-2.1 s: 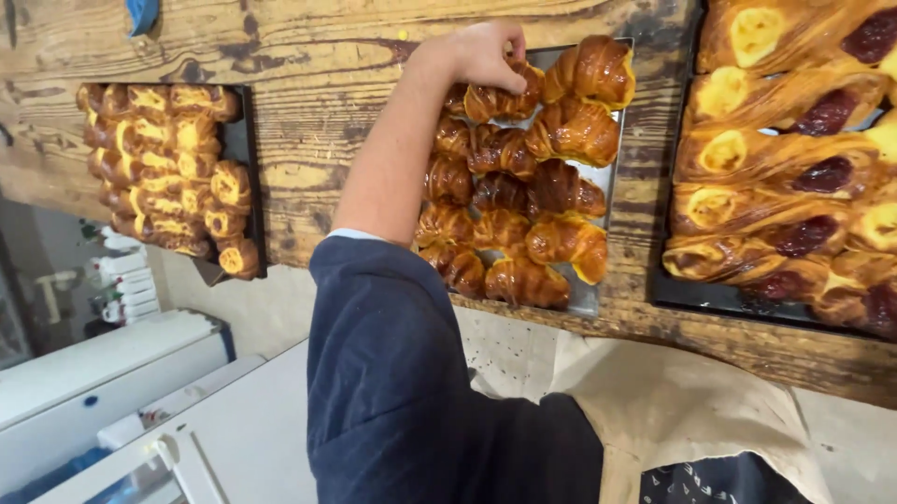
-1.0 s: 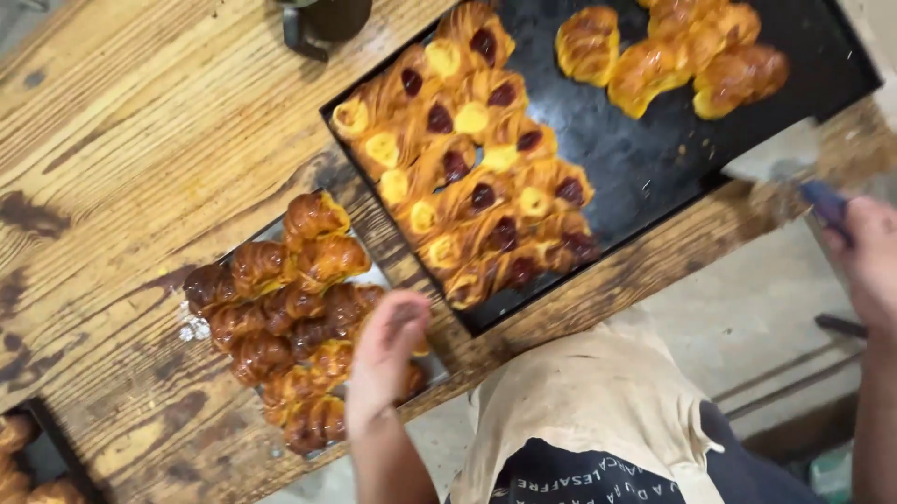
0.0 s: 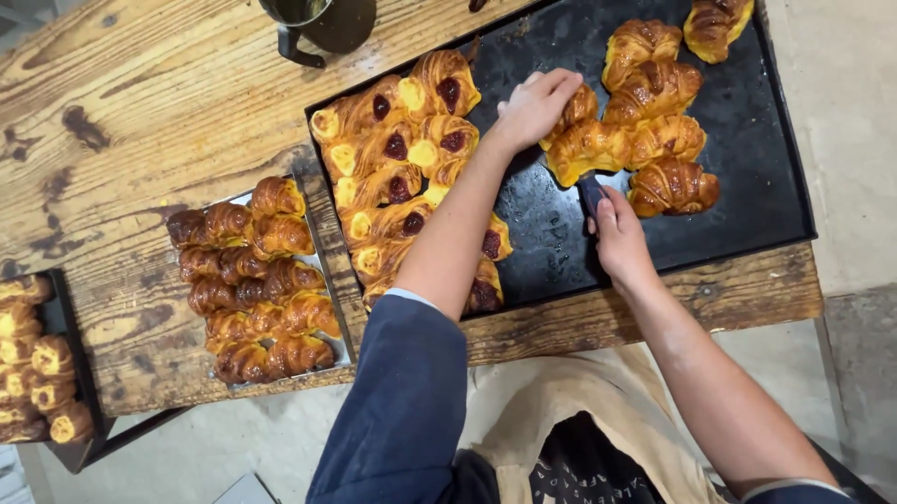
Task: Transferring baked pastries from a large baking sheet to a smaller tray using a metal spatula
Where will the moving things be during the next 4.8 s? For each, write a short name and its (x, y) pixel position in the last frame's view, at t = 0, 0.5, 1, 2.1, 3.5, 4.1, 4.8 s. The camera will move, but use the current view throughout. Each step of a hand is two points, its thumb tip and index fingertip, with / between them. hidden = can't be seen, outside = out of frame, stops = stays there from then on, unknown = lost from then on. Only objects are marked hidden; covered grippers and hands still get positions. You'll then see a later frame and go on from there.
metal spatula with blue handle: (590, 190) (546, 202) (653, 279) (662, 212) (678, 233) (667, 212) (661, 203)
row of four glazed croissants: (659, 118) (659, 118) (659, 118) (633, 118) (620, 113) (629, 111) (629, 111)
glazed croissant: (573, 108) (513, 120) (491, 129) stops
glazed croissant: (583, 150) (533, 161) (545, 185) stops
left hand: (577, 74)/(582, 81) (540, 109)/(516, 108) (583, 127)/(568, 102) outside/(632, 3) (627, 189)/(648, 157) (632, 198)/(620, 143) (621, 4)/(587, 15)
right hand: (605, 198)/(594, 188) (563, 204)/(552, 196) (696, 316)/(681, 304) (682, 217)/(665, 205) (720, 257)/(710, 252) (683, 221)/(668, 215) (675, 200)/(659, 193)

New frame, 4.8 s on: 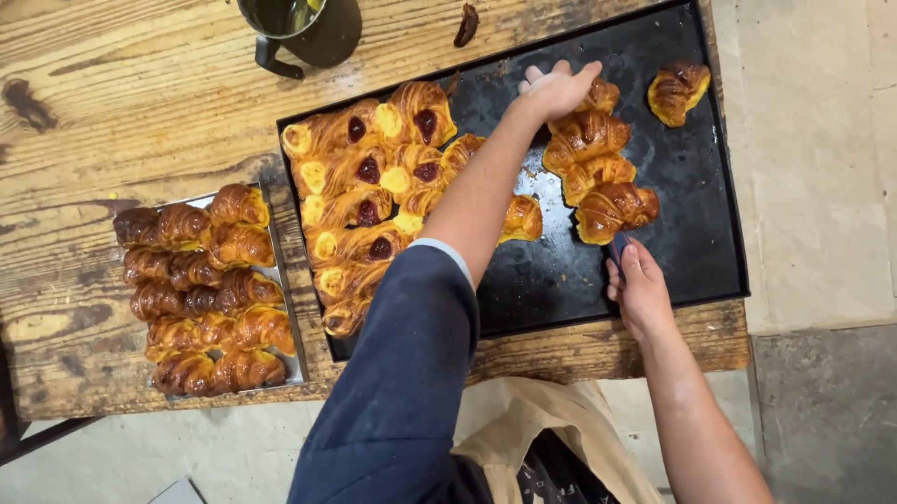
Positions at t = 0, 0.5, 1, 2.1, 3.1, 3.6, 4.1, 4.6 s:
metal spatula with blue handle: (618, 246) (616, 250) (551, 264) (186, 366) (245, 408) (542, 356) (561, 282) (547, 279)
row of four glazed croissants: (596, 158) (588, 163) (489, 203) (145, 295) (153, 292) stops
glazed croissant: (461, 155) (461, 155) (461, 155) (461, 155) (461, 155) (461, 155) (488, 160) (510, 163)
left hand: (596, 60)/(564, 62) (591, 65)/(589, 82) (430, 88)/(430, 65) (106, 222)/(145, 199) (153, 383)/(107, 361) (289, 361)/(298, 322) (501, 177)/(466, 135) (512, 154)/(492, 126)
right hand: (630, 246)/(617, 237) (626, 251)/(616, 238) (556, 260)/(550, 250) (176, 378)/(201, 356) (263, 440)/(277, 421) (557, 409)/(549, 406) (585, 315)/(577, 304) (568, 308)/(567, 298)

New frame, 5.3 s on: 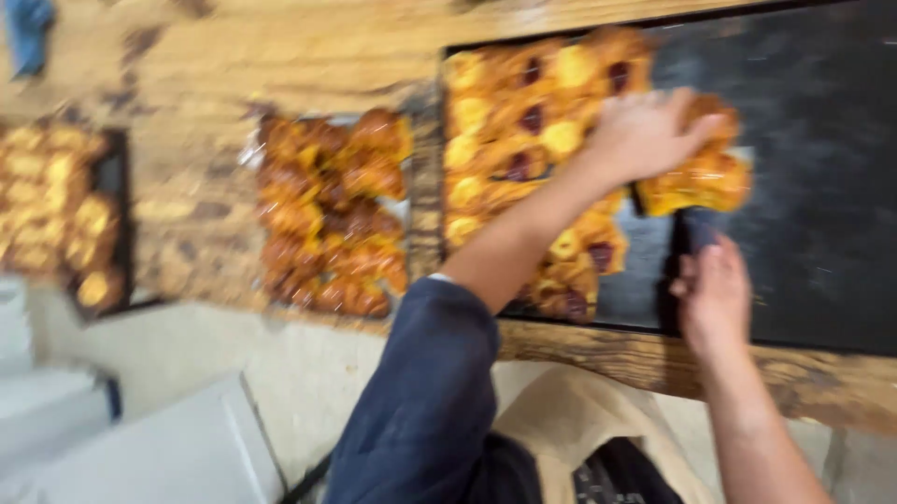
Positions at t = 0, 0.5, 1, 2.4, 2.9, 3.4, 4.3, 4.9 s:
metal spatula with blue handle: (697, 227) (509, 247) (430, 249) hidden hidden hidden hidden (700, 245)
small silver tray: (334, 214) (334, 214) (334, 214) (334, 214) (334, 214) (334, 214) (351, 211) (362, 239)
row of four glazed croissants: (289, 200) (289, 200) (289, 200) (289, 200) (289, 200) (289, 200) (289, 200) (310, 227)
glazed croissant: (705, 123) (416, 173) (349, 175) (359, 175) (349, 179) (368, 181) (358, 181) (372, 212)
glazed croissant: (697, 182) (432, 219) (353, 225) (356, 229) (356, 229) (356, 229) (356, 229) (368, 258)
left hand: (720, 121)/(682, 111) (369, 175)/(377, 162) (338, 190)/(310, 139) (238, 314)/(233, 308) (251, 334)/(244, 323) (250, 349)/(246, 336) (253, 280)/(262, 260) (281, 334)/(284, 312)
right hand: (715, 248)/(711, 235) (484, 273)/(486, 252) (365, 275)/(374, 262) unknown

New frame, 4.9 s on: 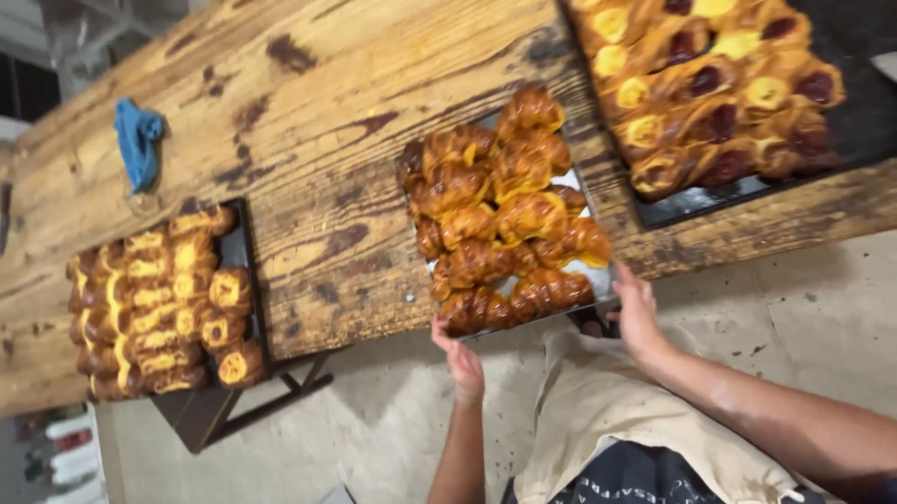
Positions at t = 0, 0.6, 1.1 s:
small silver tray: (505, 217) (487, 223) (497, 259)
row of four glazed croissants: (464, 204) (456, 217) (453, 251)
glazed croissant: (524, 165) (509, 171) (511, 219)
glazed croissant: (531, 217) (517, 219) (519, 267)
left hand: (454, 341)/(446, 319) (423, 317)/(434, 319) (415, 365)/(424, 355)
right hand: (618, 282)/(618, 262) (588, 280)/(595, 270) (602, 340)/(597, 327)

